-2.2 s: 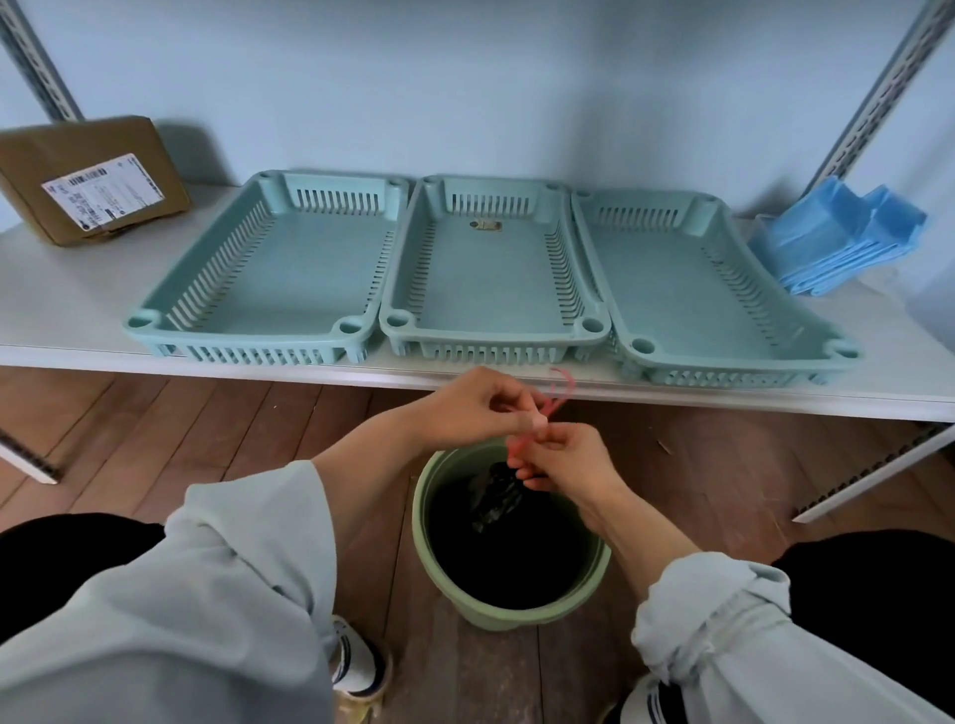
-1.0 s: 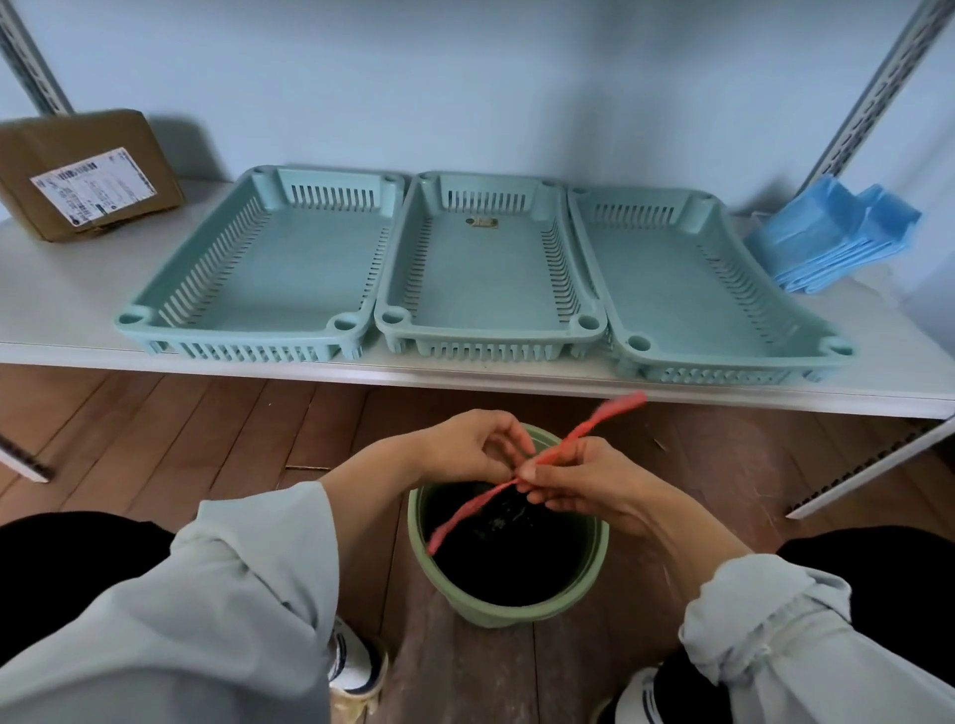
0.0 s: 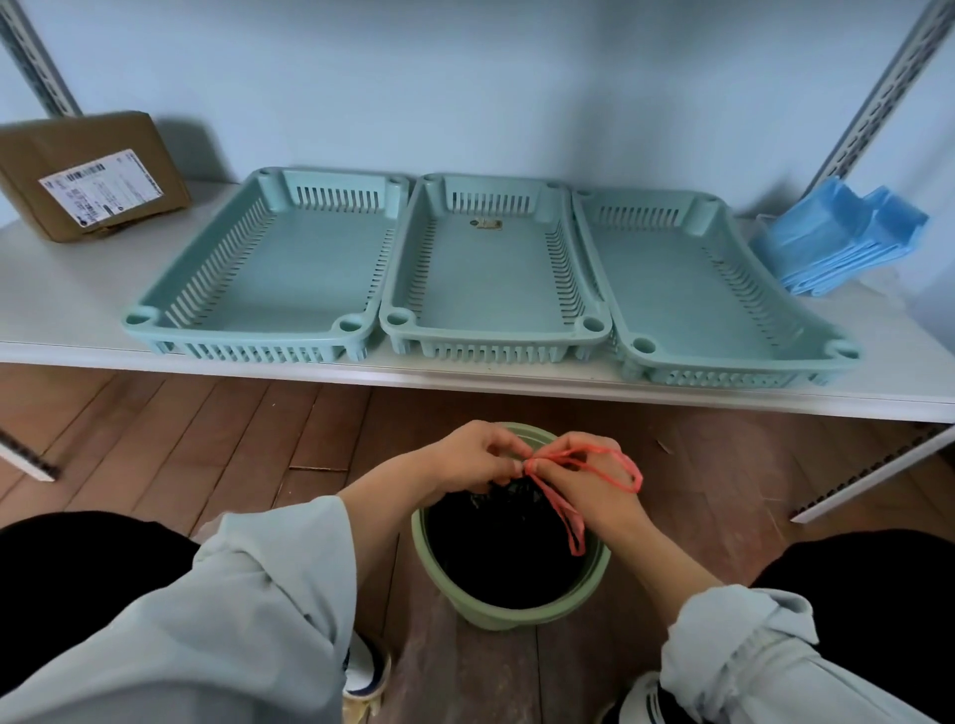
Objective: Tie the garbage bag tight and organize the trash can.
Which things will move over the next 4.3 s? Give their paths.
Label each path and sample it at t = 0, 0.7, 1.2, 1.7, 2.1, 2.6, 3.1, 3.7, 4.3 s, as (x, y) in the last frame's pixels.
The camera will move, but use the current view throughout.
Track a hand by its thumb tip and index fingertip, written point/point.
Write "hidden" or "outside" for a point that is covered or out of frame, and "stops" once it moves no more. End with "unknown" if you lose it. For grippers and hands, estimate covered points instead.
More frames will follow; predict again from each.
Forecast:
black garbage bag with red drawstring: (504, 540) (504, 538) (505, 538) (502, 544) (504, 542) (490, 545) (486, 539) (458, 493) (487, 448)
green plastic trash can: (510, 537) (510, 537) (510, 537) (510, 537) (510, 537) (510, 537) (515, 519) (476, 480) (484, 451)
left hand: (522, 464)/(539, 459) (533, 463)/(533, 463) (486, 458)/(482, 461) (499, 435)/(494, 439) (512, 479)/(528, 443) (451, 517)/(442, 519) (438, 491)/(424, 476) (400, 448)/(379, 420) (446, 420)/(439, 403)
right hand: (528, 465)/(532, 465) (531, 465)/(538, 465) (549, 483)/(554, 489) (504, 471)/(486, 455) (502, 475)/(492, 458) (499, 449)/(504, 460) (562, 461)/(576, 458) (555, 483)/(558, 479) (548, 439)/(552, 442)

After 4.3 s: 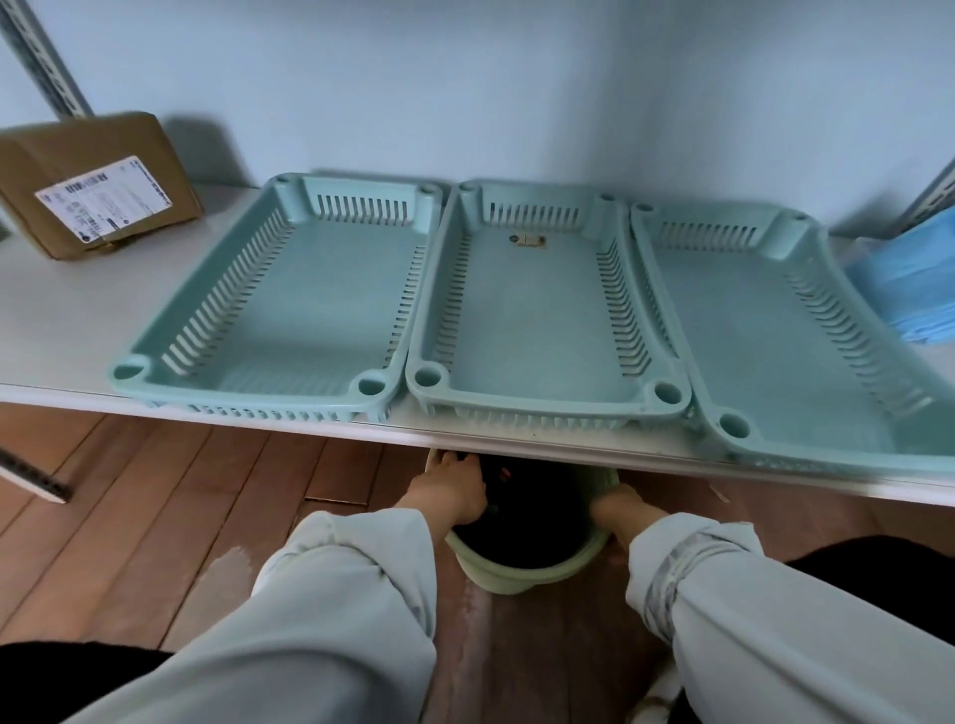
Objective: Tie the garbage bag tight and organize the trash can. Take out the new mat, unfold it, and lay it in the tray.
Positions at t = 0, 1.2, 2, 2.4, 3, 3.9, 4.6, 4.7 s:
black garbage bag with red drawstring: (525, 515) (568, 507) stops
green plastic trash can: (522, 522) (554, 527) stops
blue and white absorbent mat: (909, 266) (909, 266) (909, 266) (926, 262) (934, 217) (720, 192) (679, 267) (679, 266)
bundle of folded blue mats: (922, 302) (922, 302) (922, 302) (915, 289) (936, 259) (736, 250) (707, 330) (706, 332)
left hand: (479, 485)/(470, 457) (730, 279)/(710, 289) (811, 306)/(831, 251) (803, 356)/(793, 311) (806, 348)/(793, 310) (742, 295)/(729, 240) (695, 306)/(687, 272) (704, 297)/(692, 281)
right hand: (597, 506)/(599, 504) (795, 302)/(790, 310) (949, 276)/outside (945, 275)/outside outside (790, 214)/(798, 198) (720, 331)/(760, 329) (732, 342)/(760, 333)

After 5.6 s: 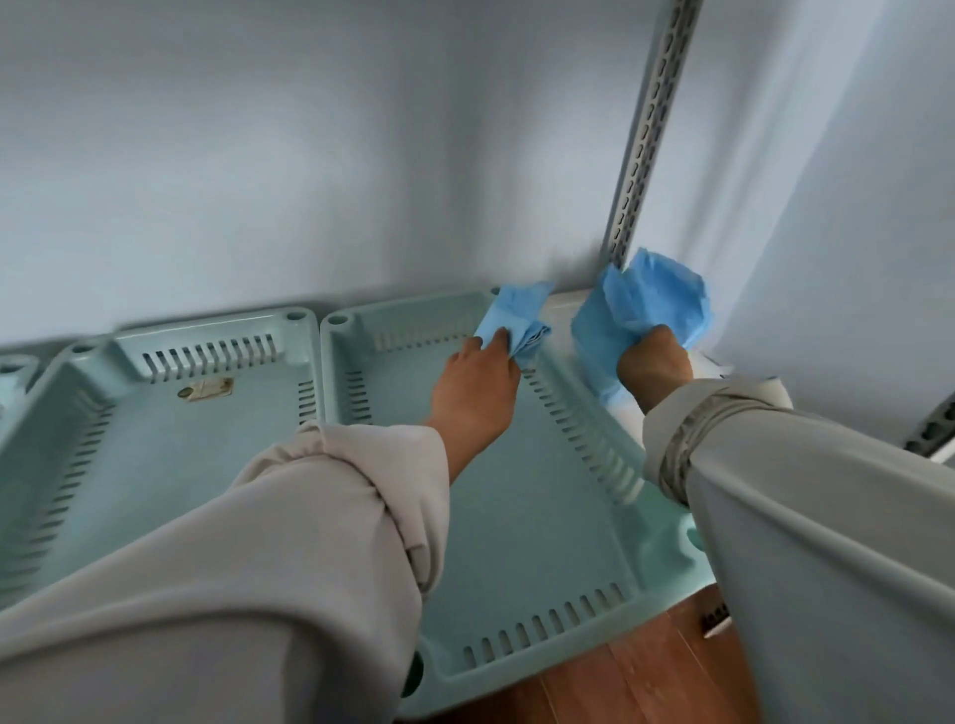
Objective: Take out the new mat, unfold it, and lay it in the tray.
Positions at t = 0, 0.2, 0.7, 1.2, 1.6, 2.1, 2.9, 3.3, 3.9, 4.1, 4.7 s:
blue and white absorbent mat: (513, 319) (514, 332) (507, 344) (391, 391) (331, 451) (275, 421) (292, 446) (291, 438) (303, 417) (292, 433) (335, 447)
left hand: (509, 354)/(503, 333) (510, 366)/(504, 344) (493, 375)/(488, 374) (418, 456)/(423, 417) (277, 422)/(314, 421) (258, 431)/(283, 405) (288, 466)/(294, 420) (290, 475)/(290, 412) (153, 447)/(184, 414) (221, 424)/(226, 369) (152, 473)/(232, 394)
right hand: (636, 354)/(650, 343) (643, 360)/(654, 332) (577, 321)/(576, 329) (432, 409)/(419, 372) (426, 421)/(398, 372) (330, 480)/(349, 466) (373, 453)/(368, 354) (292, 484)/(310, 477) (432, 397)/(438, 425) (368, 432)/(385, 462) (463, 420)/(472, 406)

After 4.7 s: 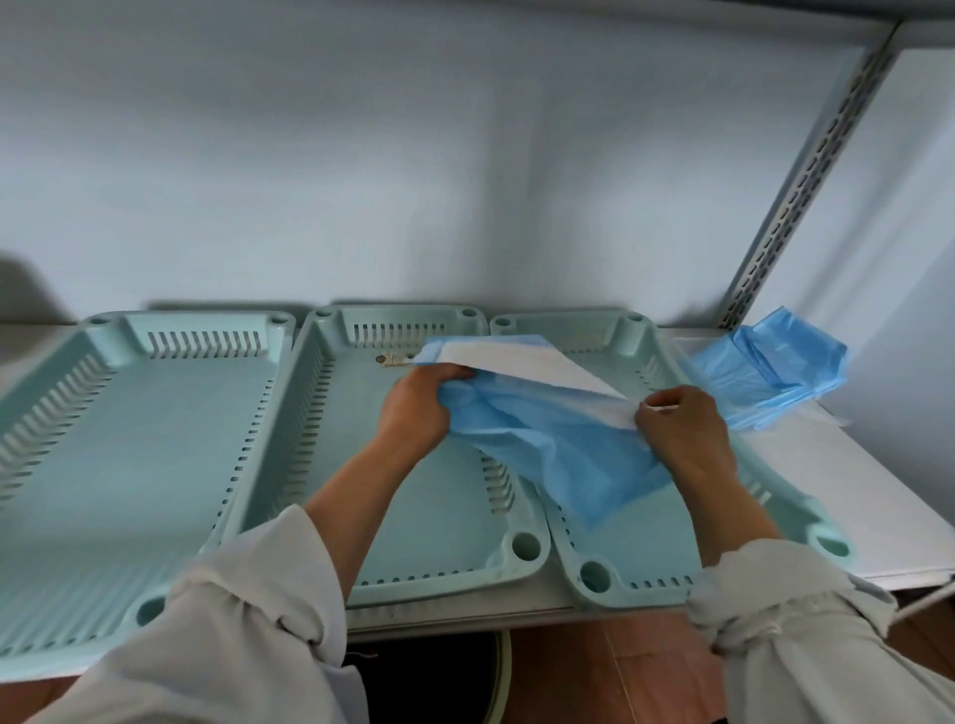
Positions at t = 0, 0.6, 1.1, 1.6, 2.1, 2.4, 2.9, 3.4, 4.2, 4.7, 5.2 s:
blue and white absorbent mat: (545, 415) (507, 468) (504, 472) (499, 477) (497, 488) (487, 472) (432, 472) (396, 455) (414, 456) (443, 441) (517, 454)
left hand: (425, 408)/(473, 364) (466, 419)/(433, 367) (495, 438)/(472, 437) (508, 447)/(489, 437) (465, 421)/(473, 426) (421, 361)/(435, 369) (319, 385)/(295, 342) (482, 455)/(455, 393) (496, 443)/(479, 367) (531, 424)/(511, 355) (592, 494)/(584, 442)
right hand: (640, 413)/(642, 405) (489, 473)/(506, 416) (531, 416)/(527, 386) (512, 440)/(530, 424) (530, 410)/(535, 424) (564, 399)/(570, 410) (565, 414)/(569, 426) (539, 470)/(549, 432) (569, 420)/(558, 443) (633, 365)/(622, 368) (677, 474)/(716, 475)

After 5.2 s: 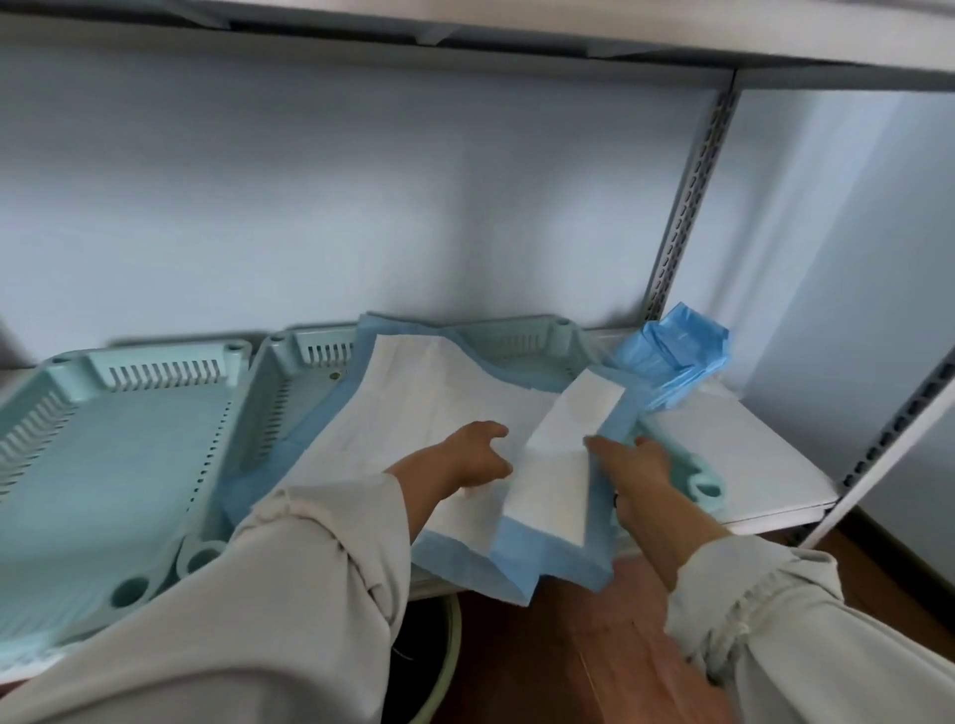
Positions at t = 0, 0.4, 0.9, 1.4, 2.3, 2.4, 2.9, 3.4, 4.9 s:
blue and white absorbent mat: (448, 440) (468, 456) (455, 453) (436, 473) (431, 482) (432, 481) (380, 423) (429, 425) (421, 459)
left hand: (507, 465)/(504, 425) (461, 492)/(438, 466) (427, 488)/(413, 483) (359, 407)/(358, 401) (398, 467)/(386, 451) (381, 449)/(378, 436) (313, 276)/(325, 274) (337, 295)/(344, 289) (383, 450)/(399, 424)
right hand: (580, 443)/(617, 443) (578, 424)/(562, 410) (509, 498)/(513, 482) (485, 486)/(482, 468) (440, 416)/(436, 408) (456, 413)/(448, 407) (472, 352)/(475, 340) (514, 370)/(518, 368) (538, 476)/(536, 480)

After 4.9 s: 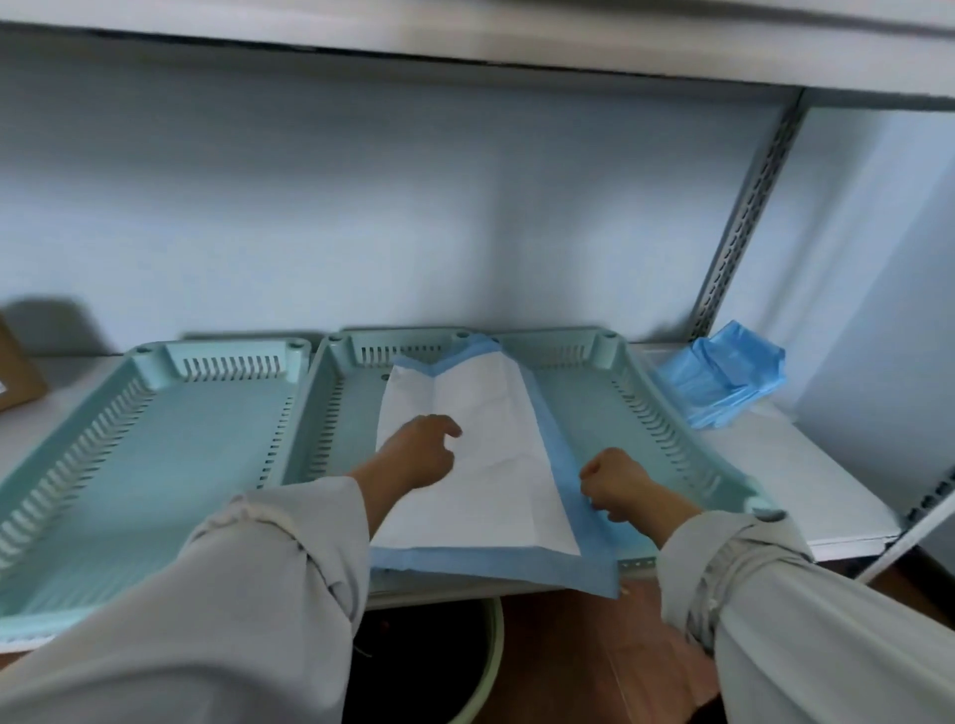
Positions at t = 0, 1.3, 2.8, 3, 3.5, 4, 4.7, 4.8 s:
blue and white absorbent mat: (477, 463) (503, 441) (502, 448) (497, 449) (507, 450) (618, 438) (604, 442) (604, 443)
left hand: (443, 451)/(456, 428) (610, 497)/(575, 433) (439, 489)/(412, 474) (425, 495)/(399, 480) (434, 443)/(433, 413) (553, 436)/(551, 420) (547, 457)/(546, 442) (562, 467)/(569, 449)
right hand: (590, 487)/(587, 491) (596, 440)/(599, 454) (596, 438)/(614, 453) (603, 436)/(613, 454) (602, 449)/(601, 408) (702, 452)/(702, 432) (692, 471)/(683, 454) (689, 471)/(679, 447)

